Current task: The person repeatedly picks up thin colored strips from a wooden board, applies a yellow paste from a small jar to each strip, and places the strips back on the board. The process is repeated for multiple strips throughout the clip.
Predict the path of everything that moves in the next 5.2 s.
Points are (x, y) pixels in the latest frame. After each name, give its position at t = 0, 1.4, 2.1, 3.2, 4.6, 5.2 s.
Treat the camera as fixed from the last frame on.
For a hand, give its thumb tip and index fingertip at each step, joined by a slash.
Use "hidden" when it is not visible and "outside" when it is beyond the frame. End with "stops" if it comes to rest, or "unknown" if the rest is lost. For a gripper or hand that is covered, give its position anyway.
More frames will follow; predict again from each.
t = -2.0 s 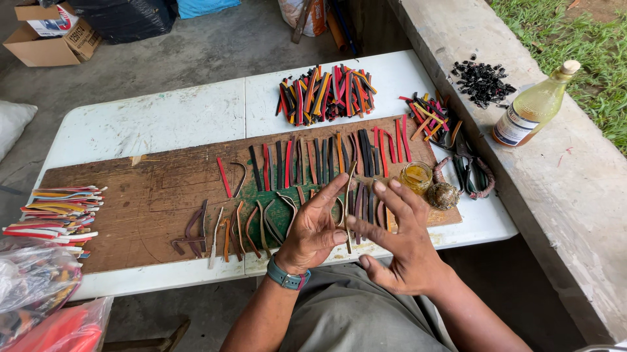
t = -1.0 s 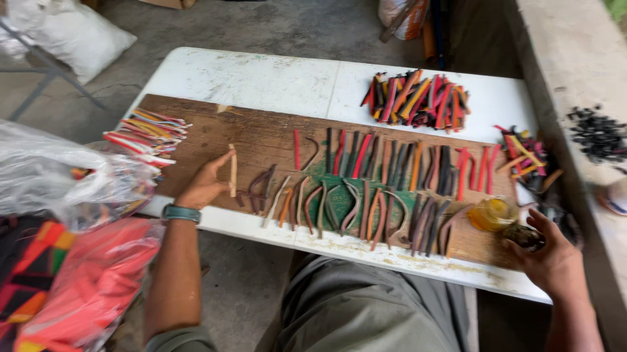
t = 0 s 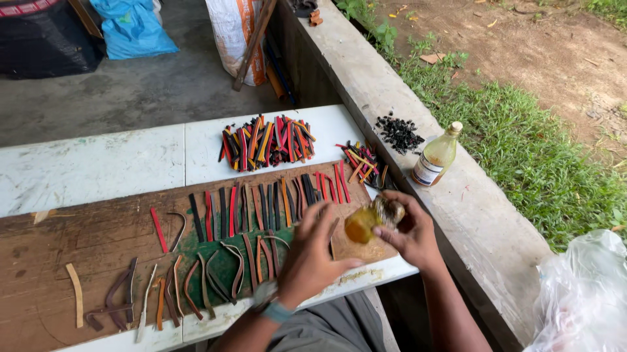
small glass jar of yellow paste: (362, 225) (334, 216) (338, 259) (316, 246) (339, 157) (339, 157)
domed metallic jar lid: (389, 210) (344, 199) (346, 230) (321, 226) (341, 144) (341, 144)
left hand: (361, 265)/(335, 212) (352, 224)/(331, 197) (334, 266)/(355, 244) (339, 254)/(329, 227) (283, 216)/(269, 197) (256, 172)/(243, 141)
right hand: (374, 231)/(387, 196) (351, 220)/(355, 203) (369, 230)/(352, 227) (338, 243)/(333, 223) (345, 158)/(359, 135) (288, 248)/(274, 211)

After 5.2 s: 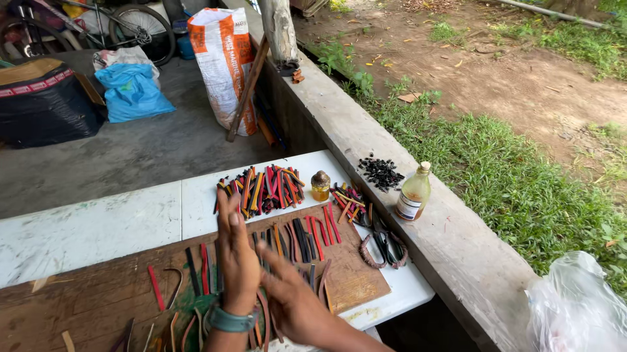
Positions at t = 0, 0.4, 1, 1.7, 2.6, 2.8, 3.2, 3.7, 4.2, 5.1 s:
left hand: (233, 219)/(220, 191) (265, 245)/(244, 221) (216, 322)/(230, 224) (288, 264)/(262, 221) (227, 263)/(217, 217) (236, 258)/(219, 220) (246, 246)/(224, 210) (262, 261)/(310, 238) (254, 255)/(257, 208) (266, 283)/(310, 252)
right hand: (270, 291)/(254, 254) (277, 304)/(263, 277) (283, 324)/(265, 303) (281, 298)/(275, 259) (260, 326)/(250, 276) (269, 318)/(260, 280) (276, 311)/(262, 271) (294, 308)/(296, 303) (319, 317)/(279, 267) (276, 341)/(280, 344)

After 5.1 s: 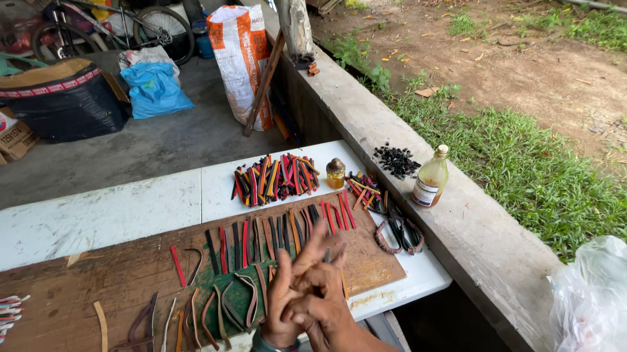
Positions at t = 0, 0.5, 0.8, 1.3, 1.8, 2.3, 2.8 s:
left hand: (282, 251)/(323, 227) (263, 254)/(267, 219) (244, 244)/(248, 215) (246, 244)/(287, 212) (242, 257)/(260, 223) (280, 249)/(298, 229) (307, 270)/(320, 261)
right hand: (292, 309)/(296, 313) (301, 298)/(287, 253) (273, 319)/(271, 265) (290, 293)/(281, 281) (286, 284)/(276, 248) (311, 302)/(310, 267) (365, 228)/(366, 217)

